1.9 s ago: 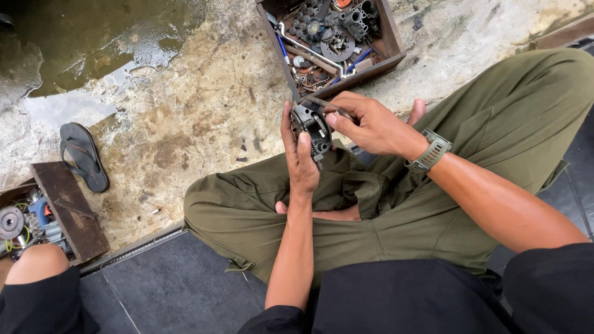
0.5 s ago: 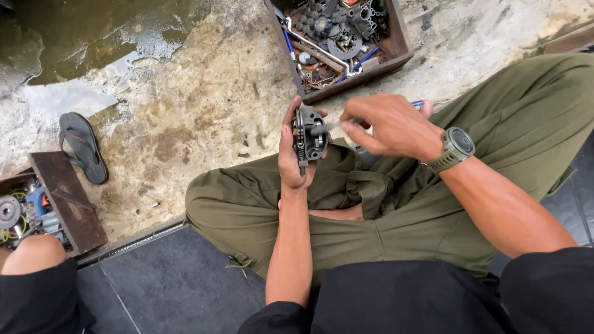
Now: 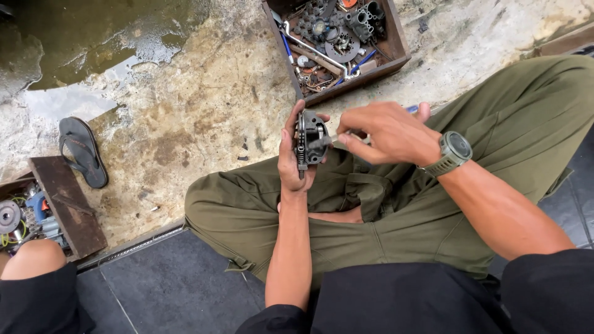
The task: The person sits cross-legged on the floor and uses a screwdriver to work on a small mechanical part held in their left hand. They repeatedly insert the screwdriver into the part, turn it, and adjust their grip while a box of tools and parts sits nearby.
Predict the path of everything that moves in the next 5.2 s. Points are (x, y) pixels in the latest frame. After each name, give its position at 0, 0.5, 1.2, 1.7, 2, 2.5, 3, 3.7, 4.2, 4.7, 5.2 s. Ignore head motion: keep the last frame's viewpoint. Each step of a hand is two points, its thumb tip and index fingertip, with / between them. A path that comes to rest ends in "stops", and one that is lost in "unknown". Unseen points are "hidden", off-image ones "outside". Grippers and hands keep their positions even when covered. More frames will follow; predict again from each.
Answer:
small grey metal carburetor part: (311, 139) (311, 138) (319, 137) (321, 135) (323, 135) (320, 138) (318, 141) (318, 147) stops
blue-handled toothbrush: (364, 126) (363, 125) (370, 101) (378, 96) (374, 106) (376, 101) (368, 105) (363, 115) stops
left hand: (279, 130)/(299, 100) (278, 130)/(300, 100) (300, 135)/(311, 102) (306, 130)/(317, 107) (306, 134)/(318, 106) (296, 128)/(320, 110) (291, 128)/(322, 113) (286, 135)/(323, 117) (284, 137)/(321, 117) stops
right hand: (348, 135)/(349, 137) (347, 132)/(346, 134) (347, 121)/(352, 118) (357, 115)/(358, 109) (351, 125)/(351, 121) (353, 117)/(358, 113) (350, 115)/(354, 115) (346, 127)/(356, 125) (347, 120)/(354, 119) (352, 120)/(347, 128) (344, 127)/(348, 125)

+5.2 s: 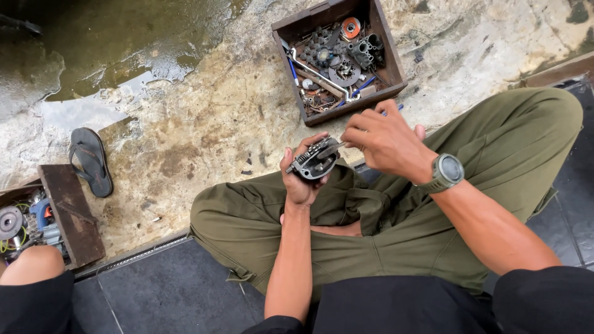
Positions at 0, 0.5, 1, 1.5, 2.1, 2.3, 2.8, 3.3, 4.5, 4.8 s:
blue-handled toothbrush: (360, 132) (371, 121) (363, 133) (372, 122) (372, 127) (377, 121) (368, 126) (377, 120) (373, 135) (377, 135)
left hand: (285, 148)/(323, 132) (282, 149)/(322, 131) (283, 148)/(323, 133) (282, 148)/(324, 133) (279, 147)/(322, 131) (276, 147)/(322, 131) (284, 148)/(324, 133) (285, 148)/(323, 132) (286, 148)/(313, 126) (291, 149)/(314, 127)
right hand: (345, 142)/(350, 141) (354, 130)/(358, 129) (350, 137)/(350, 141) (368, 120)/(360, 129) (355, 129)/(351, 128) (355, 129)/(353, 125) (347, 140)/(349, 140) (355, 136)/(357, 135) (349, 140)/(356, 144) (350, 139)/(356, 145)

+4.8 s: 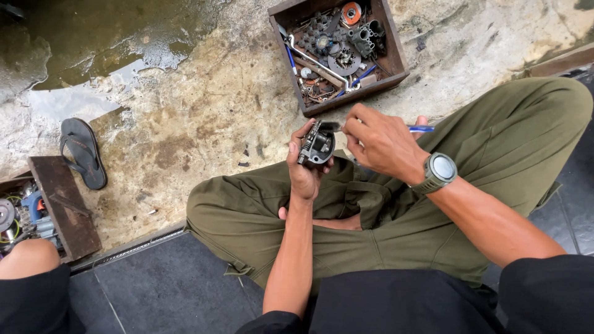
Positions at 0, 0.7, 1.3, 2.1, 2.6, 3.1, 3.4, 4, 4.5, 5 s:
small grey metal carburetor part: (317, 145) (316, 147) (313, 146) (306, 150) (312, 148) stops
left hand: (288, 142)/(311, 120) (286, 143)/(311, 122) (281, 142)/(308, 122) (272, 146)/(309, 122) (280, 146)/(307, 123) stops
right hand: (349, 132)/(355, 139) (347, 129)/(354, 133) (341, 136)/(348, 137) (349, 135)/(354, 137) (337, 136)/(350, 142) (338, 135)/(349, 140) (341, 128)/(356, 136) (335, 137)/(348, 140) (338, 136)/(348, 137) (340, 135)/(347, 136)

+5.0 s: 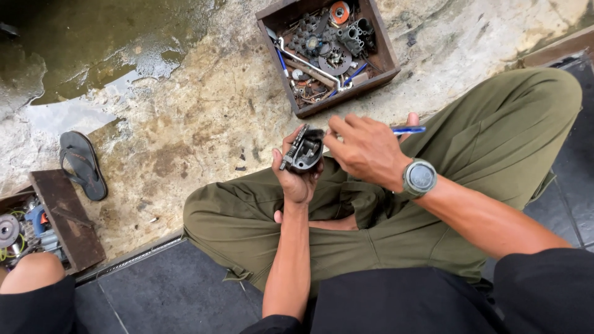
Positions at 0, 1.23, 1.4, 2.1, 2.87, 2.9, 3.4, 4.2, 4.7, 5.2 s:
blue-handled toothbrush: (366, 132) (364, 129) (363, 132) (372, 115) (354, 118) (352, 122) (356, 116) (366, 128) stops
left hand: (269, 150)/(301, 127) (269, 149)/(300, 128) (268, 150)/(299, 128) (257, 153)/(298, 124) (267, 150)/(310, 128) (267, 150)/(310, 128) (269, 151)/(309, 129) (263, 151)/(299, 125) (272, 150)/(298, 124) (270, 150)/(298, 124)
right hand: (329, 137)/(336, 139) (324, 137)/(336, 138) (323, 138)/(336, 139) (345, 117)/(352, 119) (333, 135)/(336, 136) (331, 139)/(333, 139) (336, 130)/(338, 134) (336, 134)/(342, 125) (331, 137)/(341, 138) (330, 131)/(343, 135)

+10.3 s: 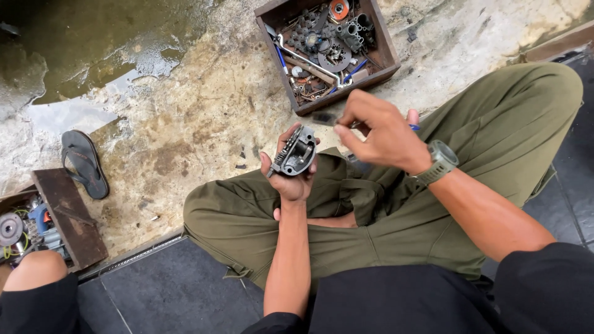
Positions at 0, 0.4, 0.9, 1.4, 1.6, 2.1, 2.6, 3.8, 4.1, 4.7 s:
small grey metal carburetor part: (294, 153) (295, 155) (297, 153) (303, 153) (304, 154) (304, 153) stops
blue-handled toothbrush: (367, 123) (366, 119) (361, 113) (348, 122) (351, 120) (353, 113) (348, 116) (348, 125) (345, 128) (343, 130)
left hand: (257, 154)/(295, 125) (256, 155)/(298, 124) (257, 152)/(302, 124) (266, 149)/(306, 125) (270, 149)/(309, 126) (269, 148)/(309, 124) (271, 148)/(312, 125) (274, 143)/(318, 123) stops
right hand: (337, 130)/(344, 129) (345, 124)/(343, 120) (341, 124)/(340, 118) (339, 131)/(339, 138) (343, 127)/(340, 135) (345, 117)/(344, 125) (342, 122)/(342, 132) (344, 130)/(336, 142) (343, 135)/(332, 147) (338, 140)/(326, 150)

